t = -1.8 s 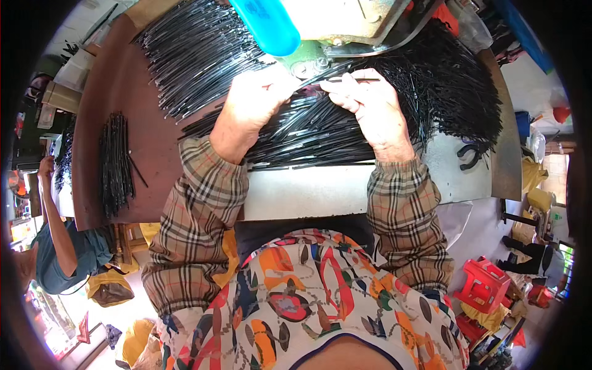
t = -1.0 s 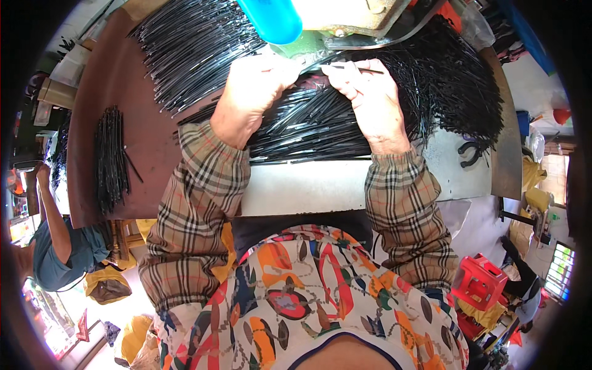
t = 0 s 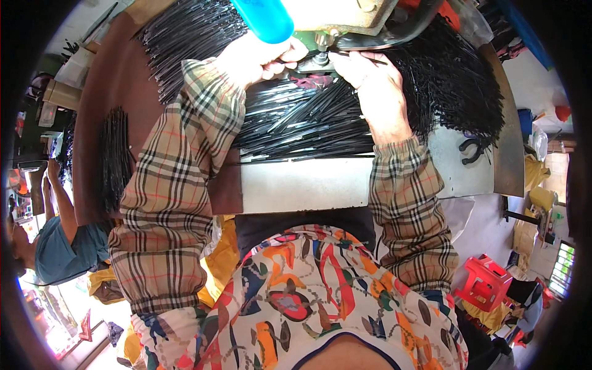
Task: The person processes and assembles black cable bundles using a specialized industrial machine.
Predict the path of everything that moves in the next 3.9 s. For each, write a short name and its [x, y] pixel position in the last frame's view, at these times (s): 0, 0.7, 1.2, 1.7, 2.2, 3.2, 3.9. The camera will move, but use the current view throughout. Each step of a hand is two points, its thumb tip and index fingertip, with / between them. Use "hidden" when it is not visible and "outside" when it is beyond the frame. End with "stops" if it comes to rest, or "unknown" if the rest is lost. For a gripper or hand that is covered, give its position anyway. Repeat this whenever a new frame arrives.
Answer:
black folding metal rib: [310, 53] [307, 111] [292, 143] [298, 131] [293, 132] [300, 124] [298, 109]
short black metal strut: [363, 57] [320, 119] [288, 160] [293, 150] [286, 155] [293, 152] [288, 143]
thin black tipped rod: hidden hidden hidden [339, 139] [325, 143] [342, 137] [330, 131]
left hand: [291, 51]/[288, 56] [269, 95]/[274, 85] [292, 99]/[296, 86] [311, 94]/[311, 83] [312, 93]/[313, 77] [310, 84]/[316, 80] [304, 115]/[309, 114]
right hand: [364, 60]/[353, 54] [358, 143]/[357, 143] [432, 84]/[437, 82] [331, 78]/[326, 84] [322, 77]/[316, 81] [343, 72]/[329, 67] [335, 65]/[323, 68]

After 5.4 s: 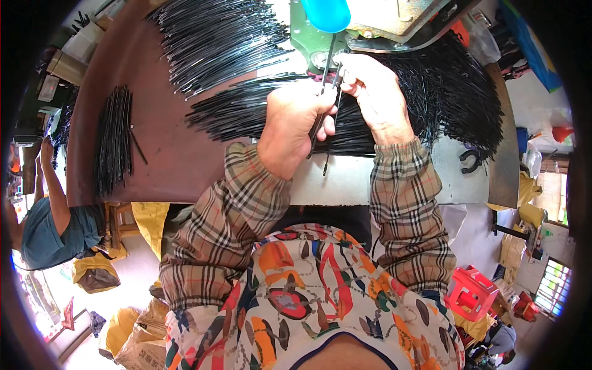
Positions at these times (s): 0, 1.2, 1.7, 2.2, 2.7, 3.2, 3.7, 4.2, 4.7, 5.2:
short black metal strut: hidden hidden [273, 153] [270, 152] [256, 157] [268, 117] [291, 99] [310, 86] [326, 75] [325, 77]
thin black wire: hidden hidden hidden hidden hidden hidden [430, 141] [378, 97] [339, 81] [335, 79]
left hand: [332, 99]/[335, 101] [255, 95]/[262, 89] [147, 129]/[142, 116] [255, 159]/[254, 154] [241, 161]/[244, 155] [258, 124]/[262, 112] [335, 102]/[343, 82] [355, 116]/[364, 110] [319, 79]/[320, 76] [320, 81]/[319, 80]
right hand: [354, 68]/[343, 67] [354, 76]/[338, 74] [346, 157]/[349, 150] [339, 150]/[344, 146] [397, 136]/[404, 133] [421, 126]/[426, 132] [429, 145]/[433, 148] [389, 101]/[386, 100] [348, 91]/[343, 82] [345, 86]/[337, 78]

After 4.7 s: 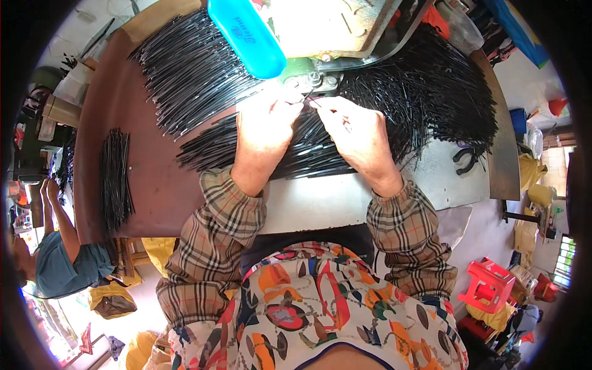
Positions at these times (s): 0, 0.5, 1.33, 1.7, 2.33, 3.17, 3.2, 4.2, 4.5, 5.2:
short black metal strut: [303, 98] [303, 99] [303, 80] [305, 81] [340, 103] [340, 128] [343, 126] [332, 119] [334, 115] [337, 100]
thin black wire: [315, 104] [313, 101] [317, 80] [320, 84] hidden hidden hidden hidden hidden hidden
black folding metal rib: hidden hidden hidden hidden hidden hidden hidden [298, 104] [300, 100] [306, 88]
left hand: [297, 103]/[297, 101] [298, 105]/[297, 104] [295, 84]/[300, 73] [287, 93]/[301, 75] [303, 101]/[300, 101] [234, 106]/[236, 97] [233, 108]/[235, 98] [295, 107]/[300, 99] [300, 108]/[303, 99] [304, 94]/[305, 87]
right hand: [326, 112]/[320, 104] [323, 107]/[315, 99] [329, 86]/[322, 87] [331, 88]/[326, 86] [334, 115]/[334, 98] [327, 123]/[321, 123] [326, 124]/[318, 124] [319, 108]/[311, 104] [325, 104]/[314, 105] [329, 87]/[317, 90]

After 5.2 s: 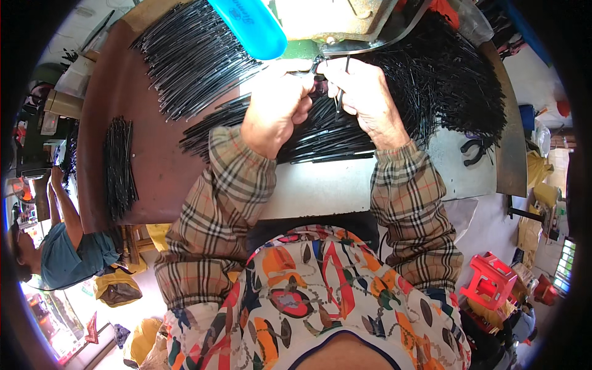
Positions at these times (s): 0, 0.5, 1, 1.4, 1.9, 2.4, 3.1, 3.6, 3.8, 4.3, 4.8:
short black metal strut: [343, 85] [345, 89] [350, 80] [357, 77] [359, 74] [362, 62] [366, 62] [368, 65] [363, 62] [381, 72] [322, 157]
black folding metal rib: [312, 72] [312, 69] [300, 84] [312, 79] [311, 77] [306, 64] [312, 60] [317, 62] [309, 60] [339, 70] [307, 143]
left hand: [310, 78]/[311, 72] [305, 79]/[301, 74] [288, 95]/[291, 95] [296, 88]/[298, 92] [297, 86]/[301, 85] [302, 67]/[306, 68] [303, 60]/[305, 65] [301, 54]/[302, 64] [293, 55]/[293, 65] [311, 61]/[318, 62] [268, 110]/[286, 105]
right hand: [335, 71]/[323, 74] [335, 72]/[326, 80] [352, 71]/[345, 74] [353, 72]/[348, 75] [355, 67]/[353, 72] [361, 56]/[354, 55] [363, 54]/[356, 53] [369, 60]/[359, 59] [362, 58]/[353, 56] [381, 69]/[377, 68] [400, 133]/[403, 127]

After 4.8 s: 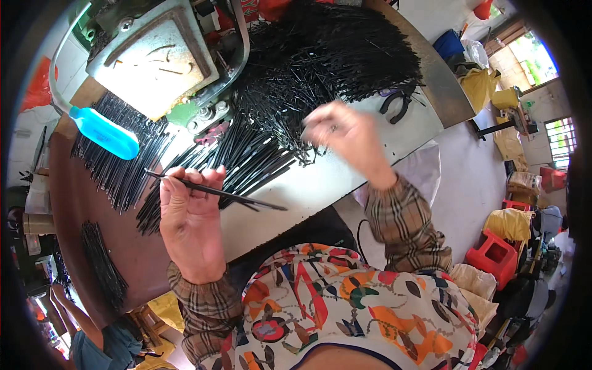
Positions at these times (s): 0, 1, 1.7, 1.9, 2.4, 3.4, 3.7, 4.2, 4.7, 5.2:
short black metal strut: [233, 197] [227, 203] [233, 203] [232, 204] [230, 200] [207, 204] [207, 204] [221, 195] [225, 192] [228, 189]
black folding metal rib: [215, 191] [223, 185] [228, 181] [226, 180] [221, 168] [200, 169] [201, 171] [208, 162] [211, 160] [213, 157]
thin black tipped rod: hidden [292, 170] [263, 176] [263, 176] [253, 168] [255, 167] [236, 175] [236, 173] [247, 162] [252, 161]
left hand: [169, 182]/[184, 168] [218, 149]/[218, 138] [221, 145]/[215, 124] [222, 144]/[217, 124] [216, 128]/[220, 122] [207, 173]/[213, 178] [208, 172]/[214, 176] [218, 161]/[224, 165] [220, 155]/[227, 158] [217, 152]/[224, 148]
right hand: [308, 132]/[310, 126] [228, 129]/[219, 129] [226, 125]/[222, 129] [225, 127]/[222, 130] [219, 111]/[216, 118] [227, 106]/[216, 116] [224, 119]/[217, 122] [226, 112]/[217, 113] [224, 105]/[220, 116] [222, 104]/[218, 116]

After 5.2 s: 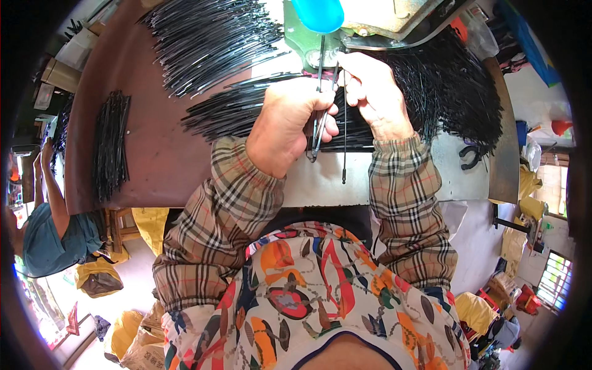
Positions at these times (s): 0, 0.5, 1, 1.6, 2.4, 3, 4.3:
black folding metal rib: [320, 98] [296, 134] hidden hidden hidden hidden hidden
thin black tipped rod: [345, 125] [288, 167] hidden hidden hidden hidden hidden
short black metal strut: hidden hidden [343, 151] [342, 141] [337, 166] [359, 102] [322, 72]
short black metal strut: hidden hidden hidden [330, 168] [334, 175] [348, 167] [348, 167]
thin black wire: hidden hidden hidden hidden hidden [388, 131] [339, 74]
left hand: [330, 96]/[335, 97] [304, 107]/[314, 101] [242, 125]/[242, 113] [318, 140]/[331, 128] [322, 174]/[327, 166] [338, 107]/[342, 101] [312, 86]/[314, 74]
right hand: [352, 60]/[337, 66] [343, 80]/[326, 74] [368, 154]/[373, 148] [395, 124]/[407, 116] [417, 115]/[428, 116] [398, 135]/[393, 130] [350, 76]/[343, 71]

